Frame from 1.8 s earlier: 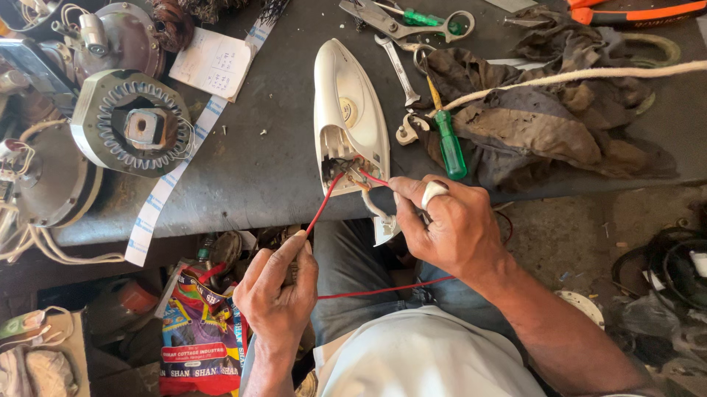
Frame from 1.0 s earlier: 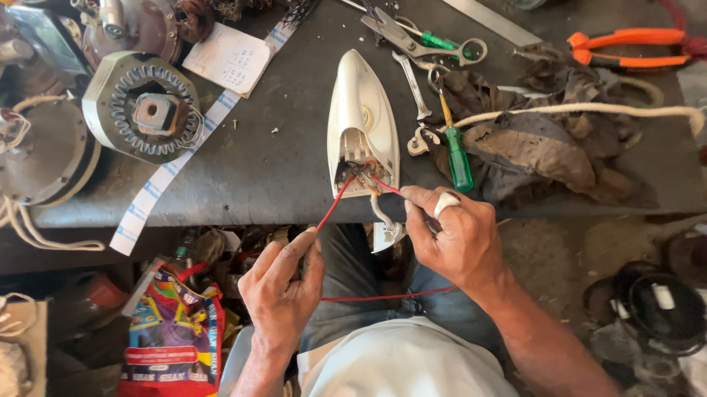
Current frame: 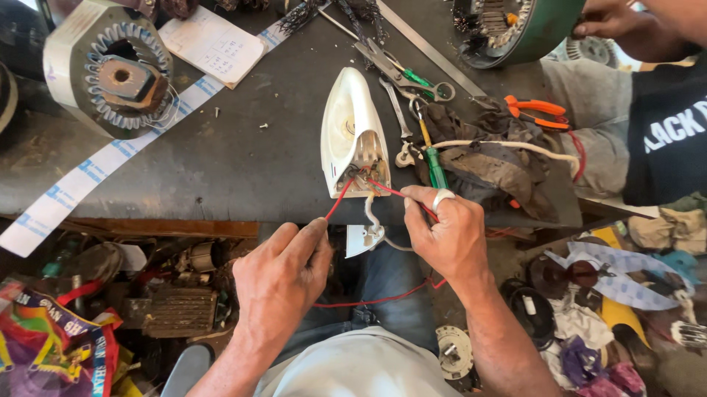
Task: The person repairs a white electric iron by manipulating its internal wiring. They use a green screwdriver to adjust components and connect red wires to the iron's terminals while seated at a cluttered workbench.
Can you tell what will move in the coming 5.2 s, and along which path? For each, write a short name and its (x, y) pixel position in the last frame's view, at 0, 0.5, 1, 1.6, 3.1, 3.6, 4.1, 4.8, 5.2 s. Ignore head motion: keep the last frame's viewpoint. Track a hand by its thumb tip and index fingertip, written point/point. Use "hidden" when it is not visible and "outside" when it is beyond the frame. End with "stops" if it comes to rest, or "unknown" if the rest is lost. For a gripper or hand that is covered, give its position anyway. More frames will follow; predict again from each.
red test lead wire: (394, 192) (394, 192) (420, 189) (415, 197) (406, 188) (407, 187) (403, 186) (405, 179) (404, 174)
left hand: (324, 236)/(322, 220) (324, 236)/(323, 221) (321, 229)/(318, 215) (333, 228)/(331, 213) (333, 233)/(332, 218) (334, 231)/(333, 217) (336, 231)/(333, 217) (335, 237)/(332, 217) (333, 237)/(326, 235)
right hand: (409, 199)/(407, 190) (410, 196)/(407, 187) (436, 200)/(438, 189) (429, 208)/(430, 195) (419, 196)/(419, 186) (418, 194)/(420, 184) (418, 195)/(419, 185) (421, 183)/(419, 171) (421, 178)/(421, 165)

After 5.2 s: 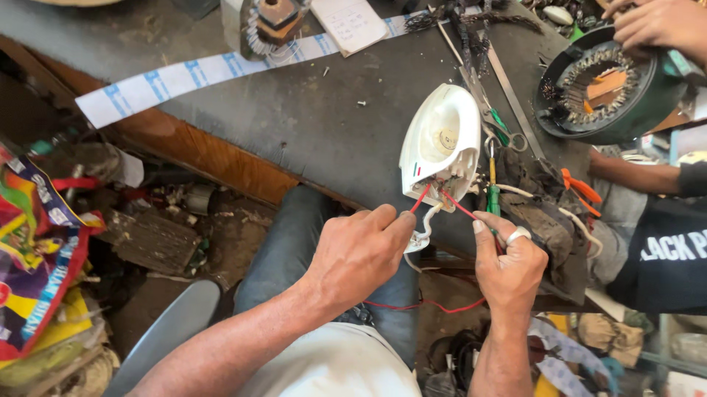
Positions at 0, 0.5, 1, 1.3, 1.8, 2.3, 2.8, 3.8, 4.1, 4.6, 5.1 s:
left hand: (402, 236)/(400, 231) (397, 237)/(404, 230) (404, 234)/(403, 230) (406, 236)/(406, 228) (407, 237)/(410, 225) (407, 237)/(413, 220) (407, 235)/(408, 227) (404, 238)/(419, 216) stops

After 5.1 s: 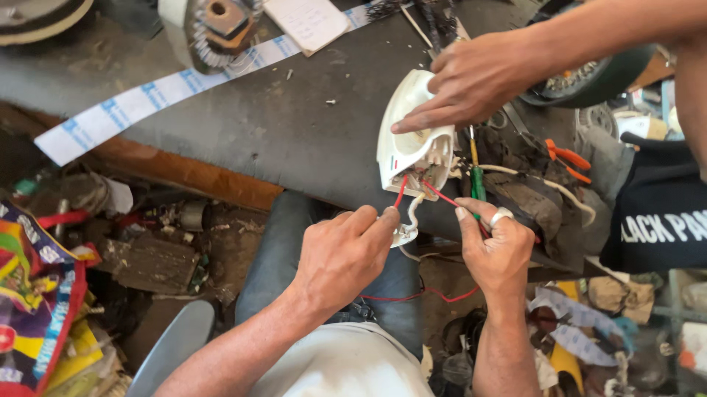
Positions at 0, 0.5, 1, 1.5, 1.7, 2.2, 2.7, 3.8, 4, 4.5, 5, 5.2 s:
right hand: (463, 208)/(465, 197) (459, 215)/(461, 207) stops

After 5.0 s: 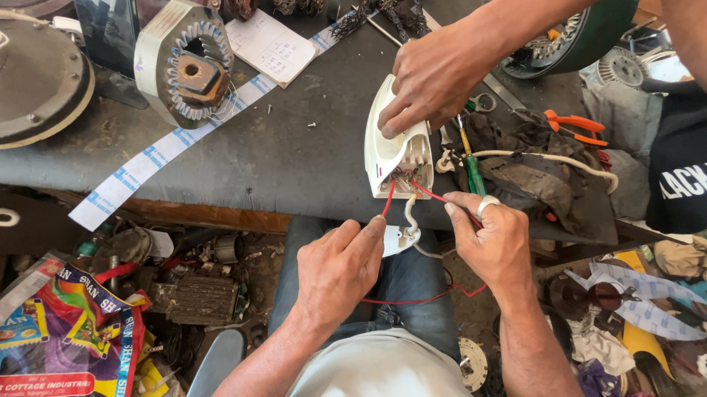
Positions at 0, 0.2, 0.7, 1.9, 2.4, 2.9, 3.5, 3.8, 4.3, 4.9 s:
red test lead wire: (388, 203) (388, 203) (389, 202) (387, 203) (388, 201) (386, 203) (386, 204) (387, 203) (391, 203) (351, 217)
red test lead wire: (435, 196) (436, 196) (437, 196) (436, 197) (436, 196) (433, 197) (435, 198) (434, 198) (436, 199) (534, 254)
left hand: (378, 237)/(380, 218) (379, 236)/(380, 218) (378, 236)/(381, 218) (379, 236)/(380, 218) (378, 237)/(380, 217) (376, 236)/(377, 219) (376, 237)/(378, 219) (377, 237)/(379, 219) (381, 236)/(383, 218) (328, 262)/(325, 237)
right hand: (451, 204)/(451, 195) (451, 204)/(452, 194) (452, 204)/(451, 194) (450, 204)/(450, 194) (450, 205)/(449, 195) (447, 205)/(446, 195) (449, 206)/(447, 196) (448, 205)/(447, 196) (451, 206)/(450, 197) (540, 281)/(536, 252)

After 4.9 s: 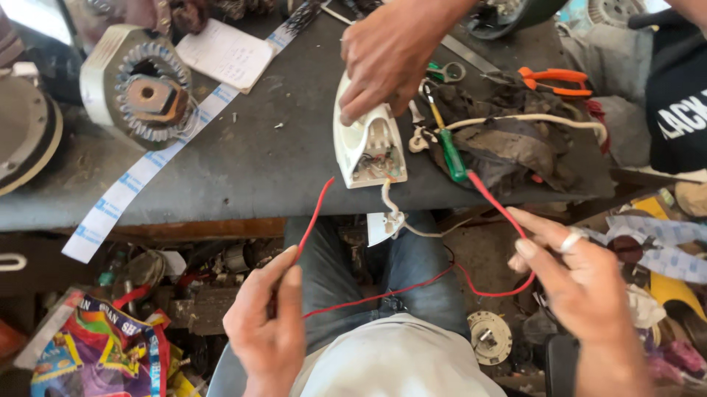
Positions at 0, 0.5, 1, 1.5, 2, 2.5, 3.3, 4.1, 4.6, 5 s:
white electric iron: (368, 135) (368, 135) (368, 135) (368, 135) (368, 135) (368, 135) (375, 110) (367, 104) (376, 110) (367, 120)
red test lead wire: (312, 222) (412, 233) (456, 217) (572, 198) (580, 193) (581, 179) (573, 164) (560, 199) (570, 214) (554, 207)
red test lead wire: (511, 221) (509, 253) (532, 233) (647, 234) (650, 234) (615, 231) (545, 251) (634, 232) (637, 248) (614, 239)
left hand: (295, 271)/(288, 247) (444, 273)/(430, 246) (424, 244)/(408, 224) (293, 107)/(271, 104) (310, 108)/(303, 113) (336, 106)/(333, 104) (340, 106)/(342, 99) (409, 158)/(376, 112) (389, 151)/(378, 114) (353, 146)/(344, 121)
right hand: (521, 248)/(514, 218) (469, 279)/(479, 272) (494, 256)/(504, 250) (584, 245)/(598, 246) (588, 243)/(606, 249) (591, 233)/(600, 239) (583, 206)/(560, 202) (570, 243)/(592, 246) (580, 255)/(595, 254) (565, 248)/(578, 245)

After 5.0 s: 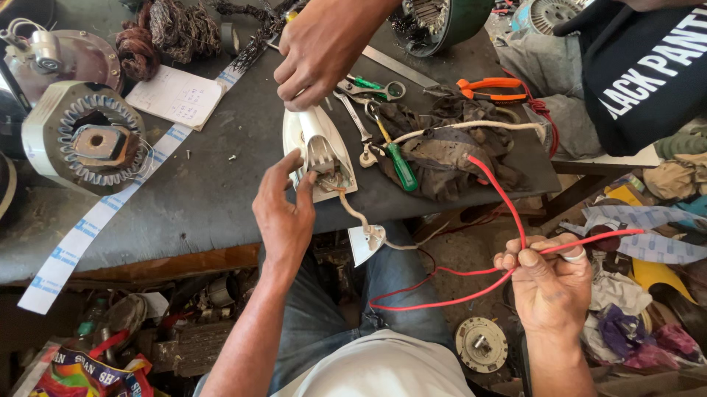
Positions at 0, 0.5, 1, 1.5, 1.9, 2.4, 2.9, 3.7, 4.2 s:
red test lead wire: (516, 216) (503, 212) (490, 209) (478, 221) (481, 218) (641, 204) hidden hidden hidden
red test lead wire: (577, 244) (561, 237) (538, 234) (529, 249) (530, 244) (691, 260) hidden hidden hidden
left hand: (310, 174)/(297, 150) (235, 199)/(230, 192) (224, 196)/(227, 193) (229, 197)/(229, 192) (226, 195)/(225, 190) (224, 190)/(225, 185) (250, 201)/(248, 192) (255, 221)/(255, 212) (257, 227)/(259, 218)
right hand: (531, 257)/(542, 253) (516, 249)/(536, 238) (500, 243)/(509, 239) (494, 258)/(505, 252) (493, 253)/(501, 248) (629, 257)/(647, 255) (657, 211)/(673, 201) (380, 211)/(381, 203) (368, 205)/(372, 193)

